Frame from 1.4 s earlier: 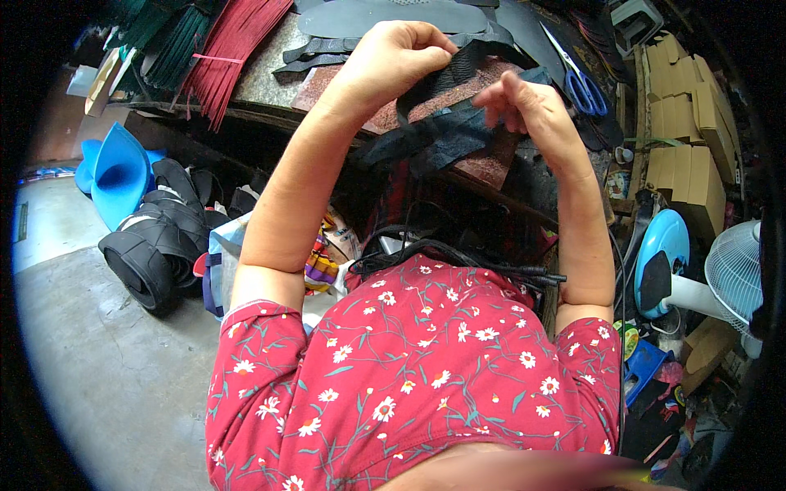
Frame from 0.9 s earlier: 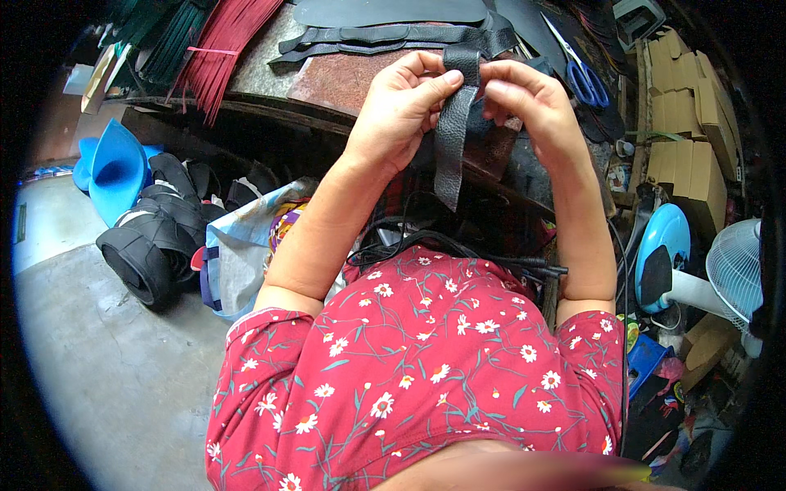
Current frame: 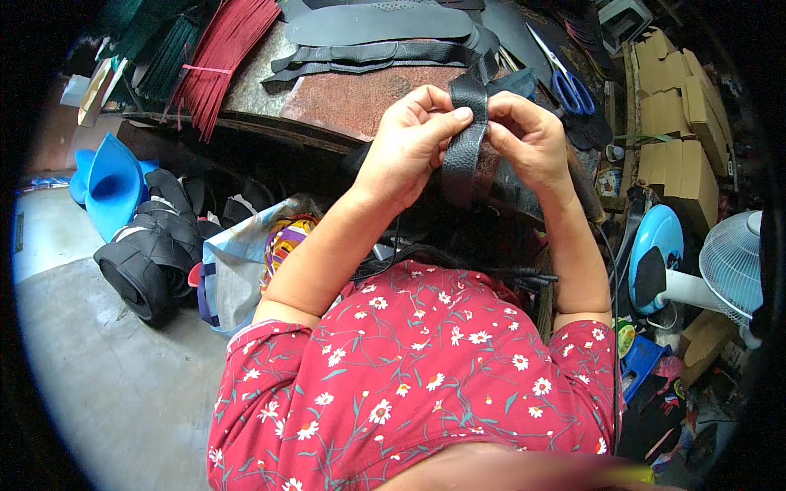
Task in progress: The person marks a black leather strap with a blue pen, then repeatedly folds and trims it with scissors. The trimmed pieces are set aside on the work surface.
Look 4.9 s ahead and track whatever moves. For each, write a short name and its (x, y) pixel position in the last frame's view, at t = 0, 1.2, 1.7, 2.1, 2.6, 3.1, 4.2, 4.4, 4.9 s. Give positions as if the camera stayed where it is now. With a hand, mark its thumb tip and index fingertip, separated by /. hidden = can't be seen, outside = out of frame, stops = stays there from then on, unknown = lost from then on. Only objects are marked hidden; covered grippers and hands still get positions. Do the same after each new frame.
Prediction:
black leather strap: (469, 108) (484, 128) (478, 124) (480, 127) (469, 121) (467, 127) (485, 138) (487, 139) (457, 103)
left hand: (462, 109)/(458, 107) (487, 143)/(474, 139) (469, 113)/(472, 108) (470, 112)/(469, 111) (463, 108)/(464, 98) (468, 112)/(474, 108) (484, 128)/(477, 126) (485, 129)/(476, 125) (446, 77)/(443, 70)
right hand: (479, 126)/(476, 112) (503, 118)/(494, 122) (481, 150)/(493, 160) (500, 104)/(489, 108) (517, 101)/(498, 97) (496, 112)/(484, 109) (519, 123)/(520, 113) (512, 139)/(511, 125) (566, 91)/(580, 80)

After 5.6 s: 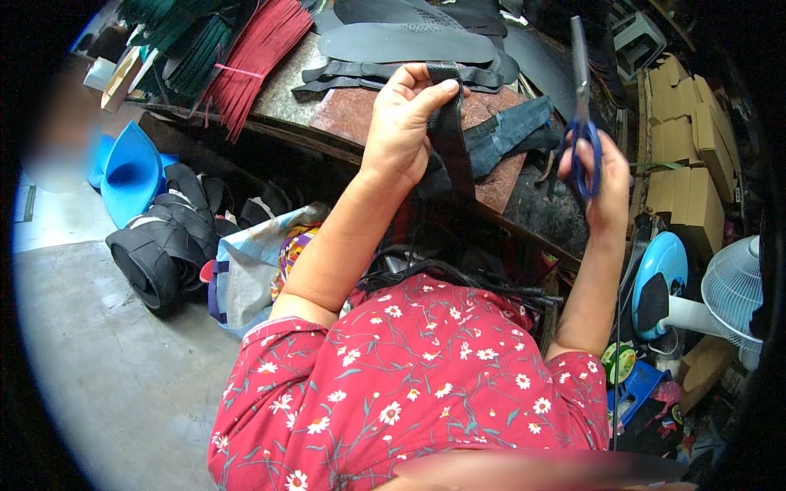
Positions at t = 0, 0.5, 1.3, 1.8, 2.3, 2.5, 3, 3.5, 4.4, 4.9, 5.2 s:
blue-handled scissors: (582, 110) (526, 172) (523, 206) (589, 125) (598, 117) (597, 114) (577, 121) (581, 127) stops
black leather strap: (447, 110) (467, 115) (444, 108) (490, 104) (366, 35) (362, 58) (404, 62) stops
left hand: (454, 83)/(443, 71) (477, 85)/(461, 68) (444, 63)/(433, 55) (490, 66)/(476, 41) (384, 45)/(354, 30) (349, 44)/(321, 25) (498, 164)/(481, 141) (484, 131)/(485, 117) (492, 128)/(496, 131) stops
right hand: (582, 140)/(569, 139) (552, 210)/(517, 212) (547, 234)/(532, 237) (583, 143)/(578, 147) (576, 131)/(581, 130) (581, 126)/(593, 131) (587, 126)/(595, 131) (518, 132)/(508, 134) (524, 130)/(508, 126) (516, 138)/(510, 127) (521, 136)/(511, 124)

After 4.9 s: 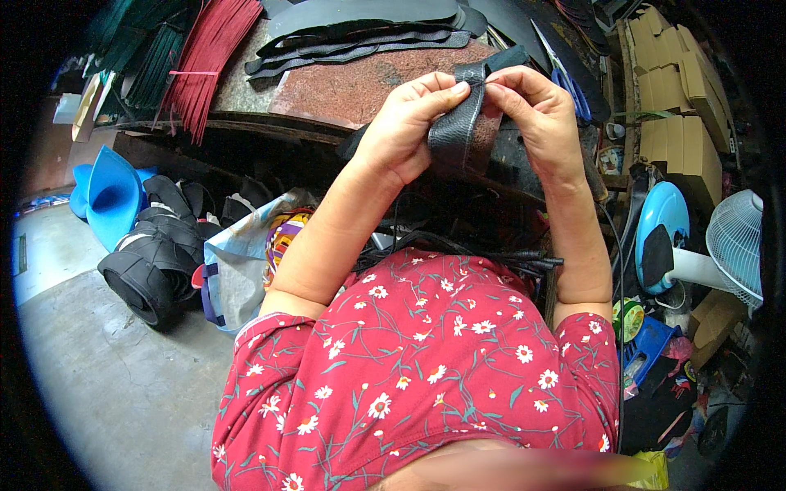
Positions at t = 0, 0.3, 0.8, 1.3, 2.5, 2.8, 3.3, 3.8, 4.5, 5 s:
black leather strap: (465, 104) (462, 104) (460, 111) (474, 110) (473, 105) (491, 94) (468, 102) (476, 111) stops
left hand: (461, 84)/(468, 86) (458, 79)/(466, 82) (467, 85)/(471, 93) (470, 89)/(470, 92) (465, 81)/(459, 80) (438, 52)/(454, 60) (468, 88)/(466, 80) (469, 94)/(469, 90) (475, 95)/(460, 97) (478, 102)/(462, 97)
right hand: (489, 91)/(480, 81) (494, 88)/(481, 77) (487, 93)/(484, 80) (492, 93)/(492, 86) (510, 114)/(506, 111) (485, 127)/(498, 134) (499, 108)/(495, 91) (494, 105)/(496, 96) (506, 109)/(505, 94) (508, 112)/(510, 102)

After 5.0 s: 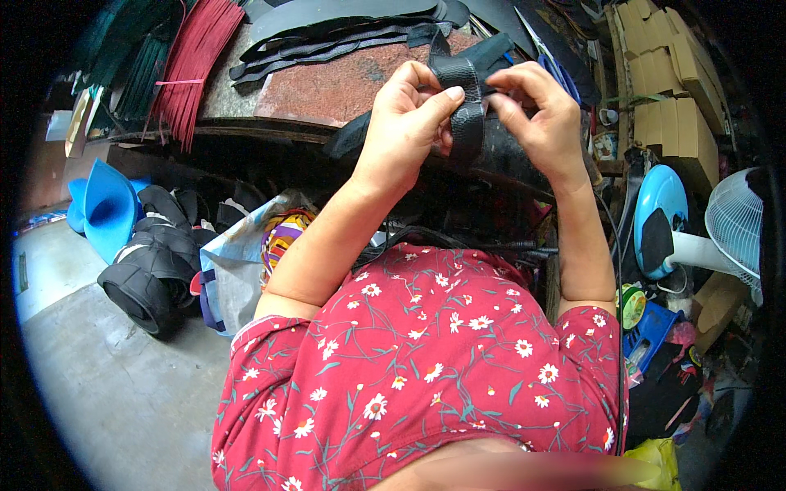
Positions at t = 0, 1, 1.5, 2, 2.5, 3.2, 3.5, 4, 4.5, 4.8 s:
blue-handled scissors: (547, 59) (544, 73) (496, 129) (555, 71) (537, 55) (506, 121) (497, 115) (560, 54) (556, 47) (552, 54)
black leather strap: (467, 101) (402, 40) (413, 35) (477, 91) (465, 91) (419, 55) (427, 65) (468, 22) (311, 39) (309, 46)
left hand: (462, 92)/(445, 87) (406, 42)/(393, 35) (424, 37)/(405, 29) (497, 115)/(489, 87) (467, 86)/(459, 72) (410, 43)/(401, 24) (417, 52)/(404, 32) (465, 27)/(454, 5) (280, 46)/(255, 68) (384, 60)/(357, 49)
right hand: (494, 100)/(495, 90) (541, 131)/(534, 110) (506, 178)/(499, 166) (521, 103)/(527, 91) (488, 102)/(508, 78) (557, 162)/(509, 161) (543, 156)/(509, 163) (553, 79)/(543, 82) (557, 63)/(573, 76) (556, 66)/(569, 64)

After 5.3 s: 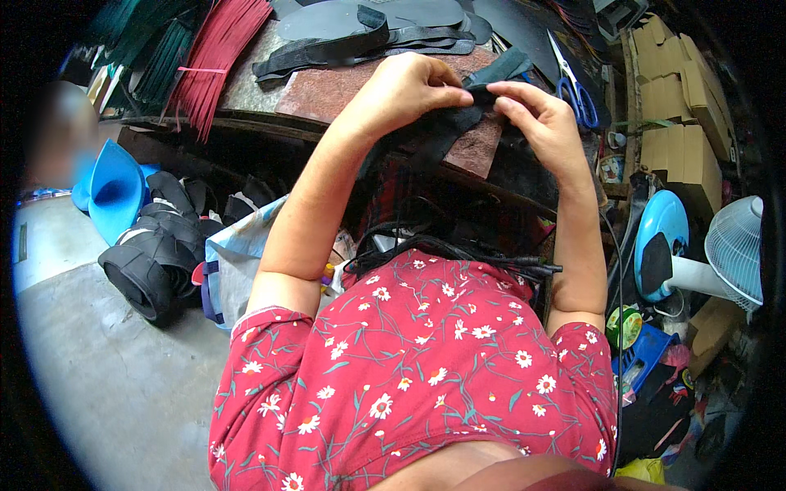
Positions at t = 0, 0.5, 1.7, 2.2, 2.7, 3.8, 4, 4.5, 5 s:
black leather strap: (467, 104) (457, 79) (429, 74) (433, 74) (429, 77) (443, 86) (439, 89) (460, 96) (462, 88)
left hand: (461, 92)/(449, 82) (446, 64)/(451, 69) (436, 59)/(442, 58) (442, 65)/(448, 63) (444, 65)/(447, 63) (449, 66)/(446, 64) (442, 60)/(438, 58) (453, 85)/(455, 82) (460, 78)/(462, 75)
right hand: (503, 100)/(492, 91) (470, 68)/(466, 70) (462, 70)/(453, 58) (464, 68)/(463, 63) (465, 73)/(466, 66) (474, 75)/(474, 66) (492, 66)/(492, 64) (484, 79)/(478, 81) (484, 94)/(484, 89)

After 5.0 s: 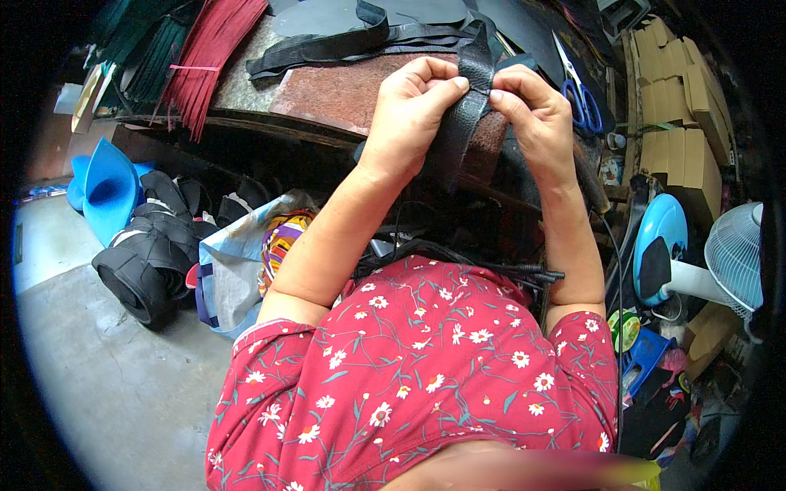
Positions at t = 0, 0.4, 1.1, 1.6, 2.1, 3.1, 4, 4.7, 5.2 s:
blue-handled scissors: (575, 82) (575, 82) (575, 82) (571, 79) (579, 77) (510, 137) (588, 98) stops
black leather strap: (473, 92) (483, 96) (489, 100) (460, 88) (441, 78) (452, 83) (466, 94) (471, 102) (479, 103)
left hand: (464, 78)/(466, 75) (471, 86)/(468, 81) (484, 87)/(475, 93) (448, 63)/(444, 65) (445, 58)/(436, 55) (454, 57)/(436, 46) (465, 73)/(466, 67) (469, 76)/(466, 76) (473, 82)/(473, 77)
right hand: (489, 96)/(488, 90) (499, 97)/(498, 86) (501, 104)/(501, 96) (582, 94)/(591, 86) (576, 102)/(585, 102) (529, 174)/(515, 186) (489, 84)/(481, 81) (489, 89)/(490, 82) (492, 101)/(490, 87)

